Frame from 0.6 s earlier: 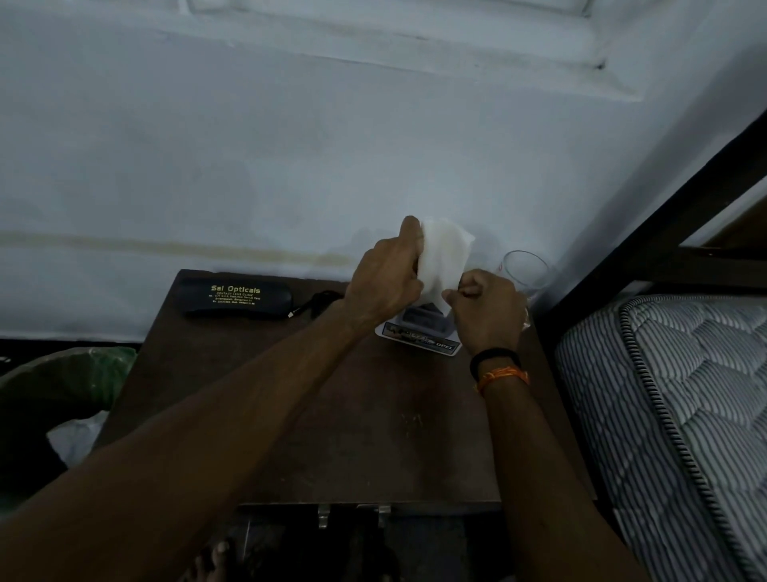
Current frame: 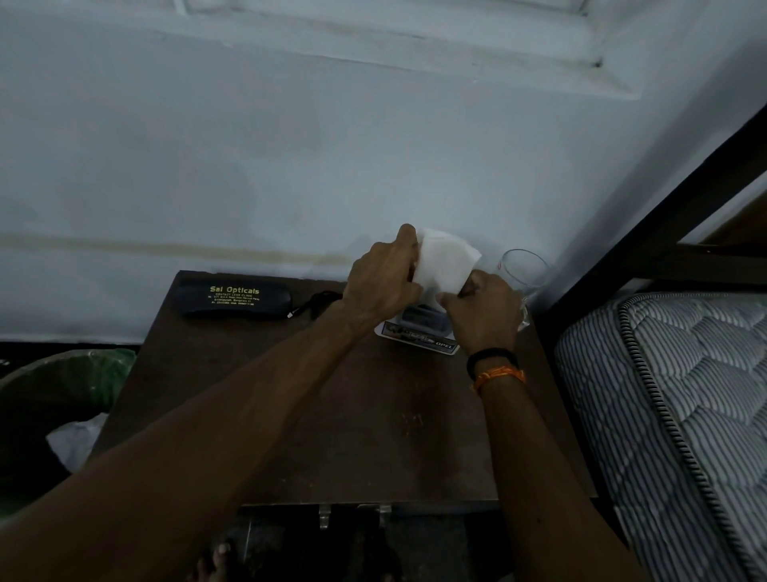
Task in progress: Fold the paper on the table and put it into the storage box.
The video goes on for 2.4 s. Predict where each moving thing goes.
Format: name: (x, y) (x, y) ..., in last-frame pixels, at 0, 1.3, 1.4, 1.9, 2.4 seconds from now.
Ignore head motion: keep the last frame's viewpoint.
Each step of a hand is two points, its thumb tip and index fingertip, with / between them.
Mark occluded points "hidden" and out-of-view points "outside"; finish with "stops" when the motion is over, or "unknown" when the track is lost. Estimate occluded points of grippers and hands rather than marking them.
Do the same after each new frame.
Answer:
left hand: (418, 288)/(408, 255) (422, 288)/(406, 259) (418, 299)/(400, 259) (413, 328)/(412, 264) (406, 322)/(397, 260)
right hand: (445, 295)/(455, 297) (454, 291)/(464, 277) (467, 297)/(472, 279) (454, 323)/(466, 320) (454, 314)/(463, 313)

